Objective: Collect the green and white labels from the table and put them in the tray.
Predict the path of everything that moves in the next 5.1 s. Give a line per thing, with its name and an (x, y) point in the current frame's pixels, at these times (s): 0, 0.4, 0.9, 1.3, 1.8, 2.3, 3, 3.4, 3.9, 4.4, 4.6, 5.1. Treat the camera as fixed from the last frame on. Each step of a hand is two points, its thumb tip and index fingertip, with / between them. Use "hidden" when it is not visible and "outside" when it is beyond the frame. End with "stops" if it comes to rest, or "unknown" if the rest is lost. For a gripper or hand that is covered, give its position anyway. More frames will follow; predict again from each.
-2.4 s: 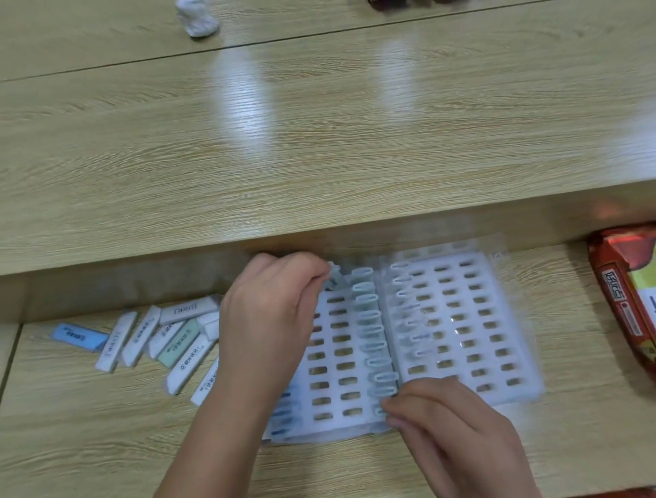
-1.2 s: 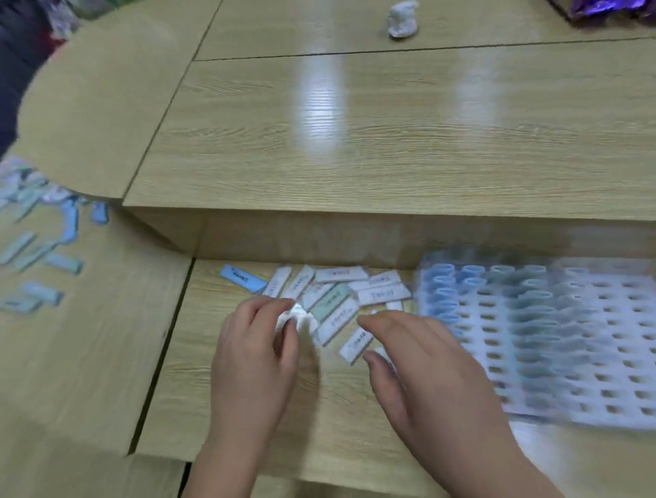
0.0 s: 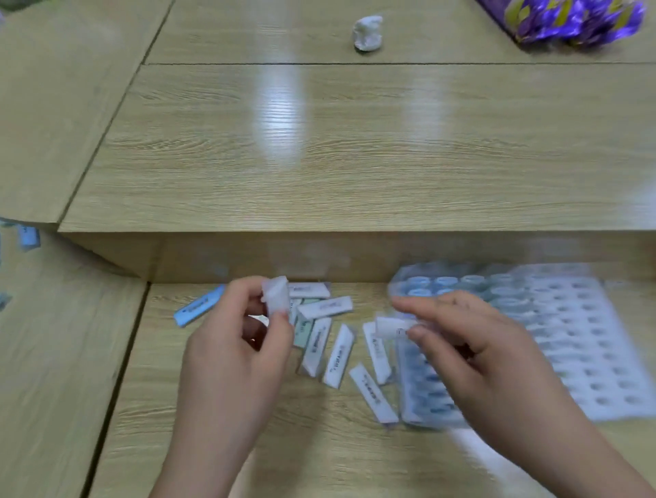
white label: (276, 297) (569, 342) (596, 382) (592, 385) (584, 397) (577, 407) hidden hidden hidden hidden hidden hidden
white label: (267, 314) (267, 314) (267, 314) (267, 314) (267, 314) (267, 314) (267, 314) (261, 309) (344, 305) (593, 309) (618, 294) (643, 392)
white label: (325, 307) (325, 307) (325, 307) (325, 307) (325, 307) (325, 307) (325, 307) (307, 308) (470, 294) outside (635, 279) outside
white label: (398, 327) outside (607, 367) (588, 371) (578, 371) (578, 376) hidden hidden hidden hidden hidden hidden
left hand: (287, 310)/(287, 296) (573, 358)/(595, 347) (615, 391)/(599, 376) (606, 394)/(590, 379) (583, 396)/(566, 385) (584, 403)/(546, 386) (268, 317)/(253, 305) (259, 316)/(257, 315) (346, 319)/(364, 294) (588, 317)/(607, 301) (621, 299)/(641, 290) outside
right hand: (412, 331)/(388, 302) outside (612, 375)/(600, 353) (600, 383)/(587, 362) (601, 381)/(580, 367) (611, 395)/(580, 373) (340, 341)/(324, 301) (312, 323)/(315, 311) (459, 307)/(456, 308) outside (643, 281)/(625, 272) (653, 338)/outside

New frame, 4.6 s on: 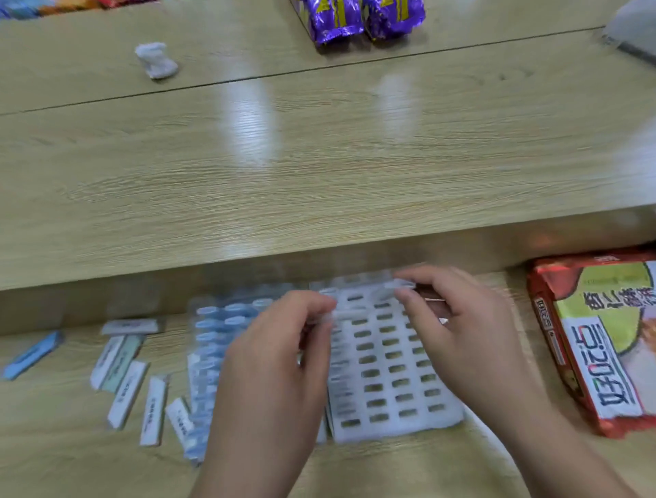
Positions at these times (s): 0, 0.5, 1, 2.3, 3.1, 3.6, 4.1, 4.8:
white label: (340, 313) (341, 421) (345, 428) (341, 425) (349, 423) (347, 412) hidden hidden
white label: (106, 361) (106, 361) (106, 361) (106, 361) (106, 361) (106, 361) (106, 361) (96, 350)
white label: (392, 289) (396, 352) (383, 321) (353, 292) stops
left hand: (337, 320)/(349, 310) (338, 441)/(350, 408) (343, 438)/(359, 412) (341, 433)/(341, 424) (348, 425)/(348, 420) (337, 418)/(335, 407) (82, 439)/(67, 436) (86, 364)/(87, 353)
right hand: (401, 290)/(393, 280) (404, 351)/(398, 341) (393, 324)/(387, 313) (371, 294)/(355, 277) (374, 298)/(359, 273) (379, 327)/(367, 299) (107, 430)/(103, 394) (105, 346)/(138, 323)

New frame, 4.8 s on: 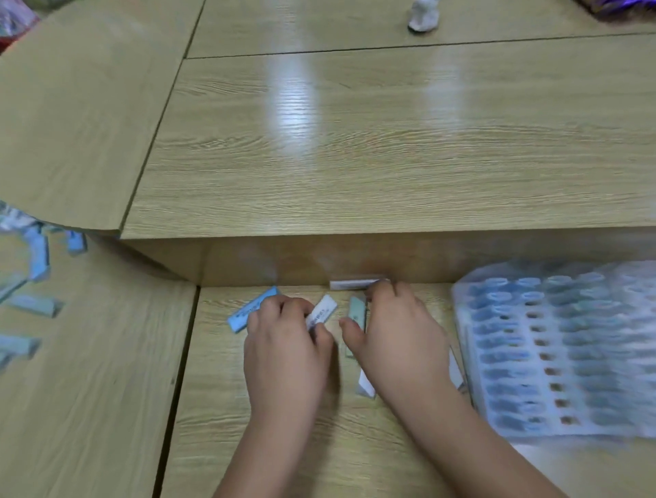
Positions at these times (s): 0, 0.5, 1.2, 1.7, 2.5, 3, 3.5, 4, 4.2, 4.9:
blue label: (252, 309) (252, 309) (252, 309) (252, 309) (252, 309) (252, 309) (252, 309) (252, 309) (252, 309) (272, 323)
green label: (356, 320) (445, 352) (598, 284) (560, 289) (564, 294) stops
white label: (319, 313) (369, 334) (637, 359) (584, 337) outside outside outside hidden hidden hidden
white label: (366, 382) (366, 382) (366, 382) (366, 382) (366, 382) (366, 382) (366, 382) (366, 382) (366, 382) (379, 360)
left hand: (315, 326)/(313, 314) (384, 337)/(369, 323) (648, 374)/(638, 336) (570, 338)/(586, 318) outside outside outside (355, 372)/(343, 346) (267, 353)/(240, 322) (261, 335)/(259, 334)
right hand: (343, 309)/(369, 290) (435, 326)/(441, 303) (605, 283)/(617, 271) (577, 289)/(579, 285) outside outside outside (407, 366)/(405, 324) (373, 373)/(381, 324) (398, 378)/(361, 344)

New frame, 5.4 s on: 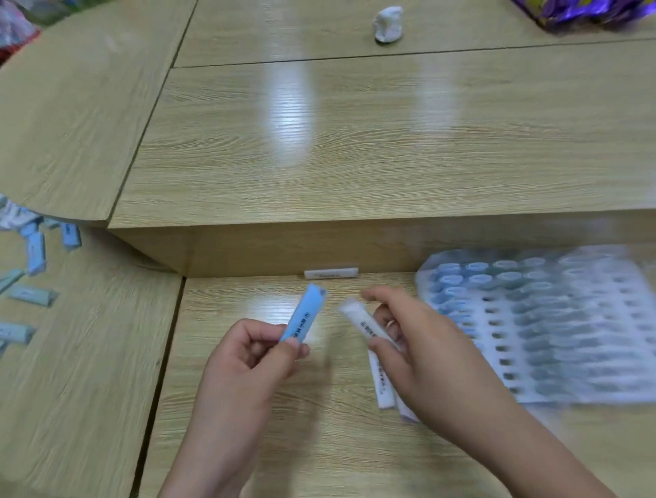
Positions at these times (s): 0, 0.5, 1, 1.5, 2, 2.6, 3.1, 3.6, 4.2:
blue label: (302, 317) (494, 316) (539, 297) (535, 288) (531, 289) (533, 272) (484, 286) (482, 289) (479, 292)
white label: (331, 273) (331, 273) (331, 273) (331, 273) (331, 273) (331, 273) (331, 273) (331, 273) (331, 292)
white label: (369, 325) (583, 326) outside (632, 279) (600, 284) hidden hidden hidden hidden
left hand: (299, 341)/(287, 337) (495, 354)/(492, 329) (549, 327)/(549, 310) (546, 314)/(549, 285) (541, 314)/(548, 287) (488, 313)/(492, 295) (455, 328)/(461, 316) (328, 306)/(322, 284) (321, 309)/(314, 286)
right hand: (365, 333)/(353, 295) (551, 313)/(563, 279) outside (640, 279)/(639, 267) (613, 301)/(594, 278) (541, 257)/(552, 244) (505, 285)/(501, 279) (444, 297)/(431, 289) (391, 378)/(389, 332)

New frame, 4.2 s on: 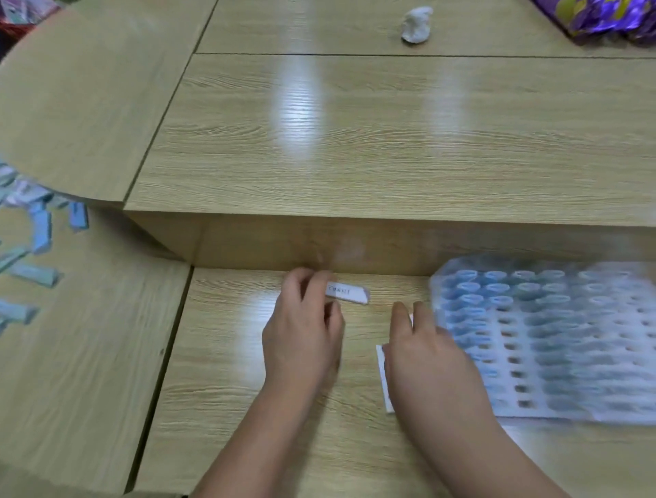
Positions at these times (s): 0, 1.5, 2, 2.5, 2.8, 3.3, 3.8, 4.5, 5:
white label: (343, 292) (584, 319) (630, 303) (645, 305) (622, 307) outside (633, 324) hidden hidden
white label: (385, 378) (385, 378) (385, 378) (385, 378) (385, 378) (385, 378) (385, 378) (385, 378) (347, 389)
white label: (410, 414) (410, 414) (410, 414) (410, 414) (410, 414) (410, 414) (410, 414) (410, 414) (391, 406)
white label: hidden outside outside (630, 306) hidden hidden hidden hidden hidden
left hand: (333, 308)/(328, 284) (580, 349)/(584, 346) (644, 321)/outside (649, 324)/outside outside (632, 336)/(631, 312) (630, 351)/(611, 328) (349, 387)/(339, 366) (347, 408)/(336, 402)
right hand: (401, 383)/(402, 336) outside outside (646, 321)/(645, 297) (629, 338)/(633, 320) outside outside/(646, 320) (466, 428)/(450, 396) (381, 441)/(400, 411)

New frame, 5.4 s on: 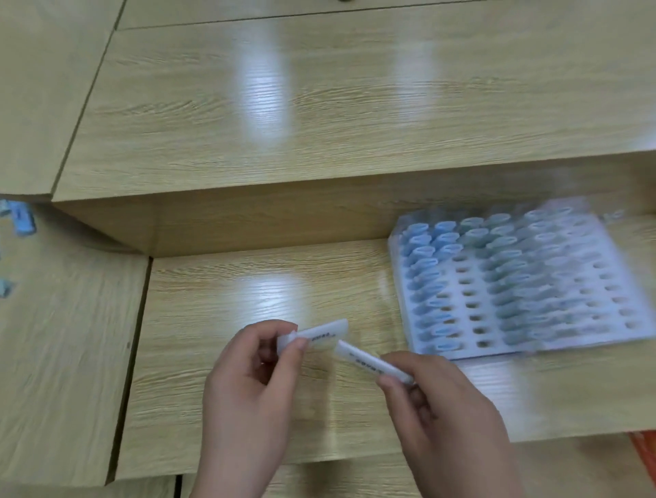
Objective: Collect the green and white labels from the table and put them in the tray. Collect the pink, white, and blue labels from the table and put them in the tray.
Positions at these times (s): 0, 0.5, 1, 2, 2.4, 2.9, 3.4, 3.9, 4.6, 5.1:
white label: (314, 336) (596, 284) (621, 283) (593, 287) (593, 287) hidden hidden hidden hidden hidden
white label: (374, 363) outside (626, 271) (589, 272) (589, 274) hidden hidden hidden hidden hidden
left hand: (303, 341)/(298, 332) (608, 295)/(603, 268) (635, 282)/(631, 269) (597, 294)/(593, 284) (597, 304)/(577, 288) (494, 441)/(466, 406) unknown
right hand: (381, 382)/(378, 368) outside (637, 276)/(646, 257) (623, 286)/(585, 264) (623, 286)/(600, 269) (605, 419)/(602, 394) unknown

